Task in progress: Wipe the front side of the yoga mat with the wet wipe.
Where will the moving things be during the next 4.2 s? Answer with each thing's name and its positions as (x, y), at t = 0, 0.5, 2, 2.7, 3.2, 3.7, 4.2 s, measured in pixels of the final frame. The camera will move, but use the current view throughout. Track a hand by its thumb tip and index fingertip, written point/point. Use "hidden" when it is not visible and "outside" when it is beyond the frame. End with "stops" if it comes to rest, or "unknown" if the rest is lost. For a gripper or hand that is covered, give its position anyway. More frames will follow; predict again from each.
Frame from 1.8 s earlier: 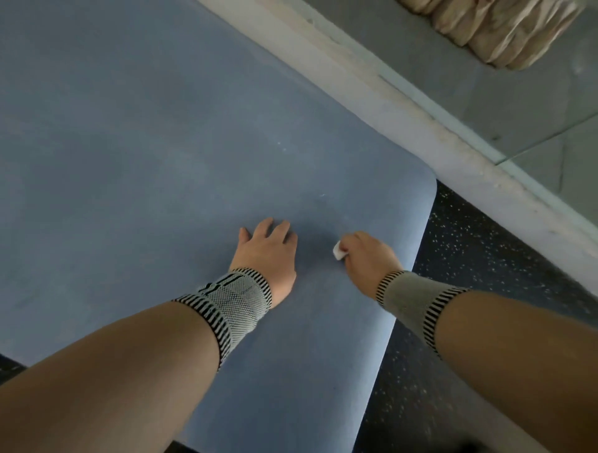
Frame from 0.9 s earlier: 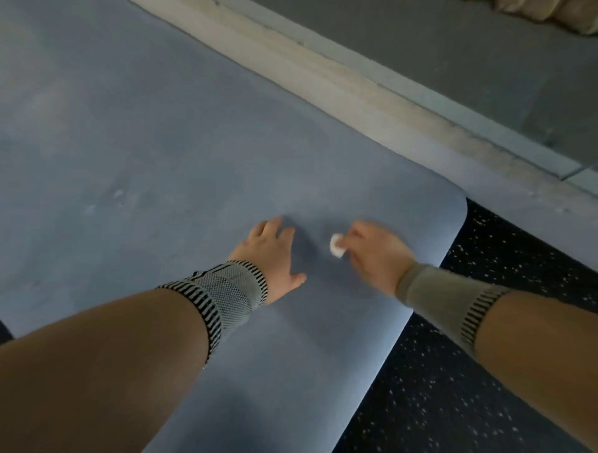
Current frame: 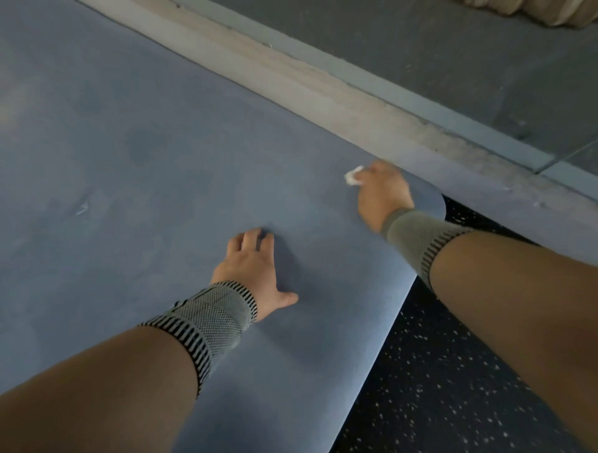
white folded wet wipe: (353, 176) (348, 161) (324, 188) (320, 222) (283, 233) (234, 292) (292, 271)
left hand: (299, 294)/(269, 228) (300, 292)/(270, 226) (299, 292)/(262, 227) (275, 310)/(251, 256) (269, 323)/(244, 251) (264, 322)/(223, 262) (254, 335)/(223, 266)
right hand: (366, 187)/(352, 175) (356, 171)/(347, 167) (336, 198)/(330, 191) (339, 233)/(322, 219) (296, 247)/(277, 235) (241, 301)/(234, 293) (311, 283)/(293, 266)

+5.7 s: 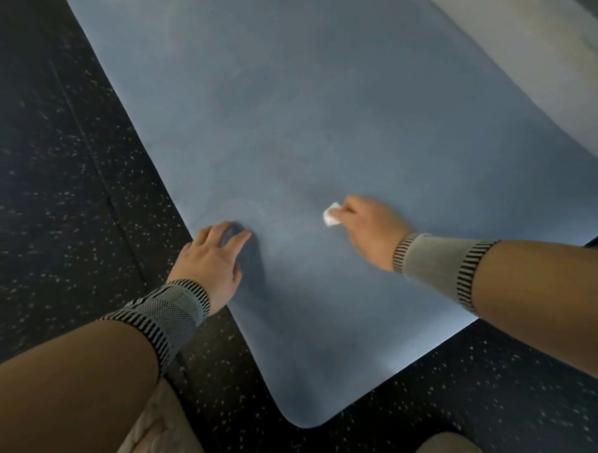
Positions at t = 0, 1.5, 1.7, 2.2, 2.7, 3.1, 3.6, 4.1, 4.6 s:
white folded wet wipe: (332, 215) (211, 286) (230, 316) (199, 251) (191, 226) (211, 227) (235, 203) (259, 182) (308, 168)
left hand: (241, 262)/(246, 224) (190, 283)/(188, 244) (187, 282)/(187, 241) (186, 269)/(179, 233) (185, 264)/(175, 227) (197, 263)/(188, 225) (226, 252)/(218, 216) (239, 238)/(234, 202) (259, 223)/(260, 188)
right hand: (342, 223)/(336, 220) (224, 281)/(211, 280) (254, 301)/(241, 307) (203, 239)/(198, 236) (202, 222)/(190, 218) (215, 231)/(224, 228) (251, 200)/(236, 198) (272, 182)/(270, 179) (314, 183)/(303, 177)

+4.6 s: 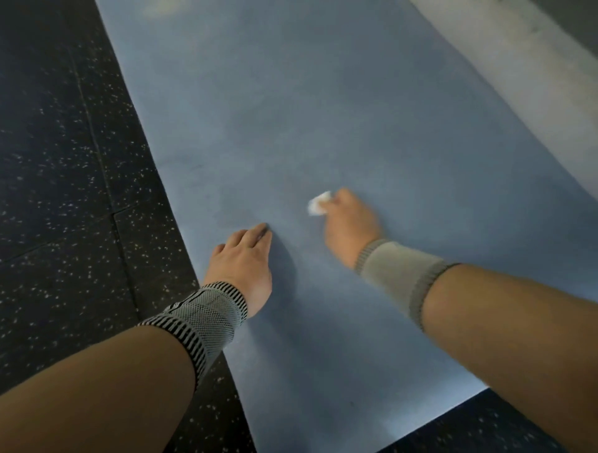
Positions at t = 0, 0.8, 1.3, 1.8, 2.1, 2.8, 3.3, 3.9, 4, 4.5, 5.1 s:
white folded wet wipe: (319, 204) (342, 238) (348, 280) (371, 210) (344, 208) (393, 202) (466, 212) (434, 201) (432, 200) (470, 144) (505, 126)
left hand: (263, 257)/(267, 219) (293, 265)/(300, 224) (311, 263)/(323, 225) (320, 247)/(330, 209) (323, 243)/(336, 202) (374, 223)/(382, 187) (397, 232)/(404, 199) (414, 213)/(411, 179) (409, 210)/(411, 180) (406, 206)/(412, 178) (438, 206)/(451, 168)
right hand: (323, 220)/(312, 212) (348, 245)/(342, 250) (358, 287)/(344, 283) (378, 212)/(385, 221) (358, 211)/(344, 221) (411, 212)/(394, 199) (480, 222)/(469, 210) (448, 218)/(433, 204) (441, 209)/(436, 205) (479, 157)/(469, 154) (520, 133)/(516, 129)

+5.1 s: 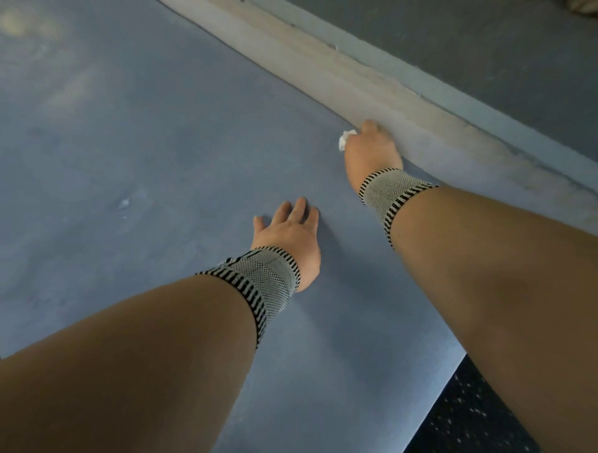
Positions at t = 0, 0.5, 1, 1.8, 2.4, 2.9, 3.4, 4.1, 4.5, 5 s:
white folded wet wipe: (346, 140) (389, 183) (349, 220) (337, 139) (323, 125) (296, 140) (276, 155) (314, 138) (298, 161) (234, 197)
left hand: (310, 244)/(311, 199) (314, 243)/(311, 203) (286, 237)/(270, 186) (282, 242)/(260, 188) (283, 242)/(262, 189) (282, 243)/(263, 191) (266, 229)/(266, 190) (263, 229)/(266, 189) (240, 223)/(260, 187) (208, 221)/(229, 207)
right hand: (359, 144)/(358, 139) (393, 193)/(393, 185) (361, 231)/(359, 229) (348, 147)/(350, 142) (335, 134)/(333, 128) (309, 146)/(302, 140) (291, 160)/(287, 153) (321, 148)/(322, 135) (299, 173)/(305, 162) (234, 210)/(241, 212)

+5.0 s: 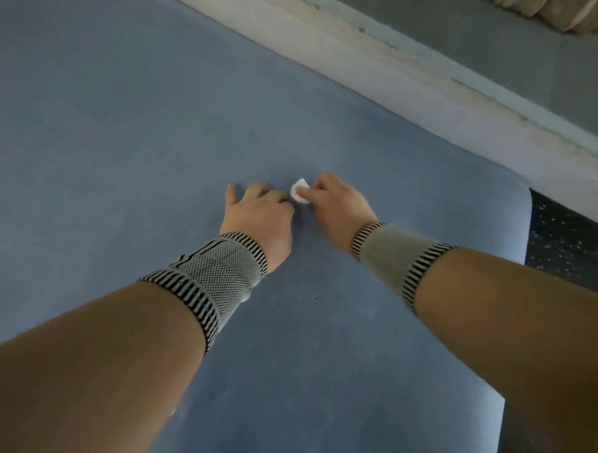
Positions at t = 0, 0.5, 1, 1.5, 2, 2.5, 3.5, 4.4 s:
white folded wet wipe: (300, 191) (319, 203) (354, 207) (322, 218) (268, 267) (277, 296) (281, 306) (179, 433)
left hand: (287, 221)/(295, 204) (278, 231)/(274, 201) (263, 247)/(265, 223) (255, 253)/(262, 232) (249, 288)/(267, 259) (232, 323)/(234, 276) (202, 383)/(206, 324) outside/(160, 384)
right hand: (304, 204)/(309, 206) (322, 220)/(324, 223) (350, 212)/(348, 219) (316, 227)/(316, 226) (276, 287)/(264, 272) (289, 306)/(281, 296) (285, 326)/(279, 301) outside/(174, 432)

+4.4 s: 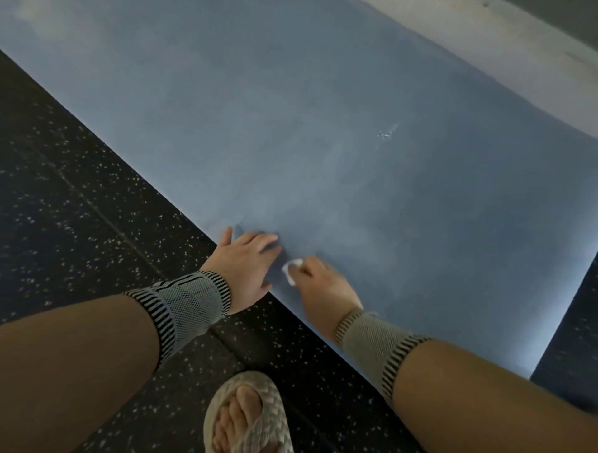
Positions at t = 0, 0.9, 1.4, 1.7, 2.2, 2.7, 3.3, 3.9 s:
white folded wet wipe: (292, 271) (294, 309) (287, 296) (235, 256) (237, 246) (234, 265) (314, 215) (276, 205)
left hand: (275, 279)/(283, 239) (244, 271)/(252, 231) (218, 258)/(221, 223) (209, 248)/(206, 214) (213, 250)/(216, 218) (213, 247)/(222, 215) (239, 244)/(251, 211) (256, 220)/(269, 197)
right hand: (304, 288)/(288, 270) (298, 316)/(306, 314) (294, 301)/(299, 308) (242, 249)/(238, 245) (247, 252)/(240, 248) (252, 275)/(240, 266) (326, 212)/(316, 207) (279, 210)/(271, 213)

